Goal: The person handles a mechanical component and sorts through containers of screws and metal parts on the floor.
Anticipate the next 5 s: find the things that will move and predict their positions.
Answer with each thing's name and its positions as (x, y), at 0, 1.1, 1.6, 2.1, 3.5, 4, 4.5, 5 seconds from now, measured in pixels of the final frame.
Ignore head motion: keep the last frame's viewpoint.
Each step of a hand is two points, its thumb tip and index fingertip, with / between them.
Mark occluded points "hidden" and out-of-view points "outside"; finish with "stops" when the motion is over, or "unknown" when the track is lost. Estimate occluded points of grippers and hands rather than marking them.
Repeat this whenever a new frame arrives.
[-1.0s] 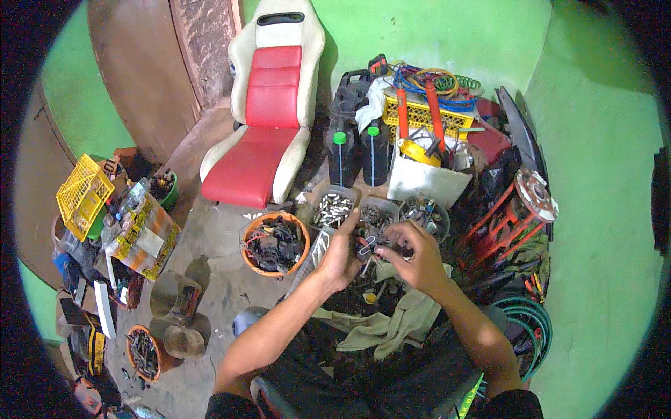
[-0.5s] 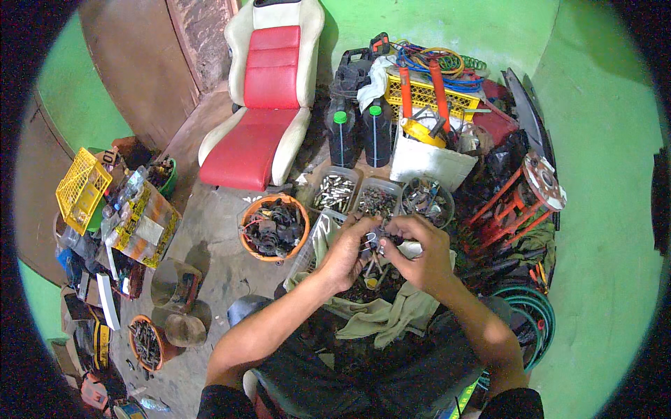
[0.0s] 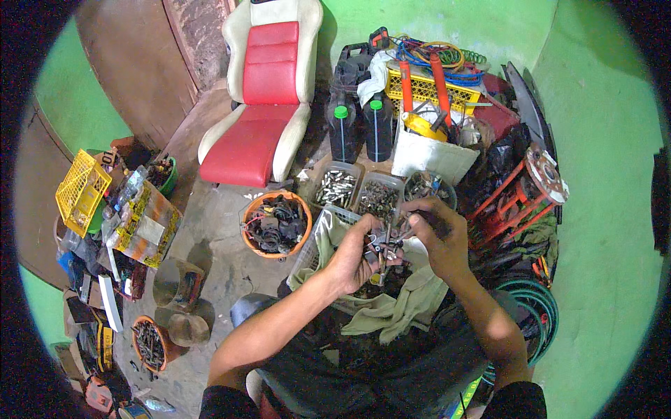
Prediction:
handful of bolts and small metal parts: (382, 247) (345, 214) (355, 219) (359, 220) (372, 249) (371, 250) (368, 259) (364, 273)
left hand: (375, 218)/(396, 226) (335, 189)/(361, 192) (346, 192)/(367, 196) (347, 195)/(370, 203) (372, 206)/(392, 222) (358, 194)/(398, 230) (358, 197)/(407, 228) (370, 207)/(411, 244)
right hand: (413, 220)/(407, 212) (404, 239)/(401, 240) (406, 190)/(394, 190) (396, 231)/(393, 223) (391, 250)/(388, 238) (440, 199)/(427, 203) (404, 247)/(397, 237) (400, 269)/(392, 259)

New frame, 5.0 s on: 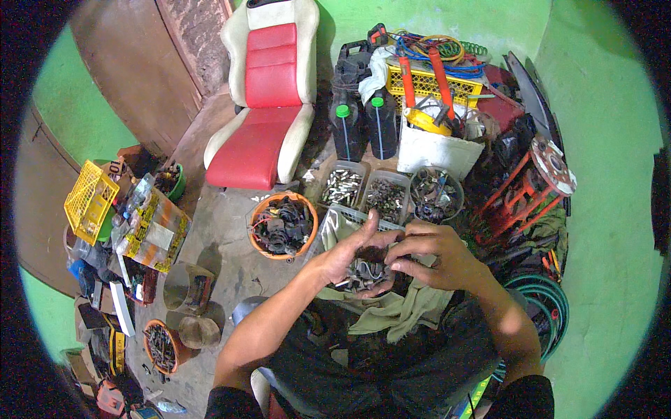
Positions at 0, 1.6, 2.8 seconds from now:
handful of bolts and small metal parts: (365, 272) (338, 212) (363, 229)
left hand: (367, 206)/(413, 242) (324, 183)/(350, 186) (358, 204)/(375, 214)
right hand: (400, 268)/(391, 258) (412, 221)/(405, 224) (379, 255)/(391, 224)

